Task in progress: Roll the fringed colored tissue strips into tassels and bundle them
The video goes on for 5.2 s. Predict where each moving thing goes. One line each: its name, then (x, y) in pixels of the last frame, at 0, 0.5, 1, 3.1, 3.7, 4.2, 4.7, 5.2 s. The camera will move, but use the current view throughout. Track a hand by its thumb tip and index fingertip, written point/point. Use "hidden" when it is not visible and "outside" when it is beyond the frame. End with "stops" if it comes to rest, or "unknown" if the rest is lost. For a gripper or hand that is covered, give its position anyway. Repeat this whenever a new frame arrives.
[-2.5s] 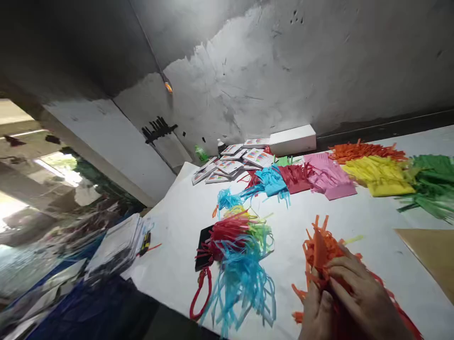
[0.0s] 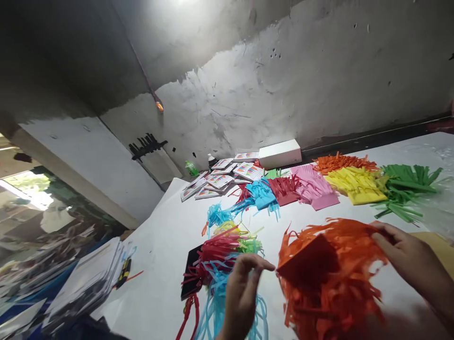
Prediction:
stack of orange fringed tissue: (318, 272) (328, 268) (319, 253) (237, 197) stops
orange fringed tissue strip: hidden hidden hidden (353, 286) (385, 326) outside outside (340, 332)
left hand: (259, 262)/(262, 266) (311, 250)/(317, 240) (289, 238)/(299, 241) (342, 303)/(338, 249) (318, 334)/(320, 309) (385, 338)/outside outside (295, 317)/(290, 291)
right hand: (376, 233)/(370, 231) (362, 241)/(357, 239) unknown

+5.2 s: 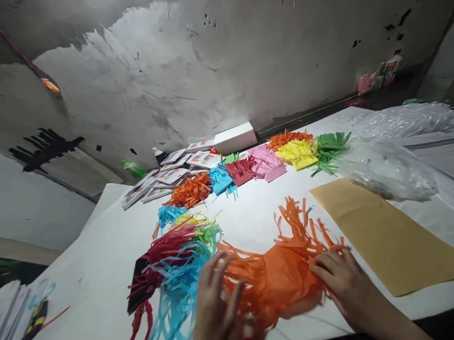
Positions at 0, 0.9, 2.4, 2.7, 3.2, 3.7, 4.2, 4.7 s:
orange fringed tissue strip: (280, 276) (294, 261) (291, 275) (292, 278) stops
left hand: (243, 281)/(239, 260) (289, 294)/(294, 285) (279, 265)/(281, 259) (286, 282)/(289, 288) (274, 276)/(277, 282) (283, 275)/(286, 277) (284, 285)/(286, 292) (277, 283)/(281, 285)
right hand: (332, 277)/(311, 269) (347, 266)/(330, 254) (303, 268)/(295, 273) (311, 276)/(298, 279) (302, 254)/(309, 267) (300, 272)/(297, 284) (322, 274)/(309, 276) (309, 269)/(300, 277)

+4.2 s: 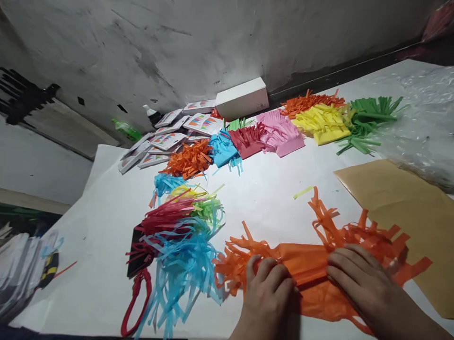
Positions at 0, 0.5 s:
left hand: (294, 281)/(296, 288) (284, 273)/(289, 277)
right hand: (344, 275)/(324, 273) (331, 271)/(315, 274)

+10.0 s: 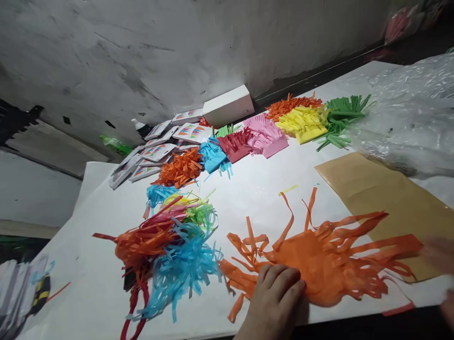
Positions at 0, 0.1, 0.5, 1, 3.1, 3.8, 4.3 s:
orange fringed tissue strip: (312, 264) (312, 267) (309, 276) (305, 270) (312, 276) (307, 279) (317, 278)
left hand: (298, 292)/(306, 284) (301, 294)/(309, 290) (290, 291)/(300, 295) (283, 264)/(286, 274) (283, 272)/(289, 279) (299, 276)/(306, 281) (295, 276)/(303, 280)

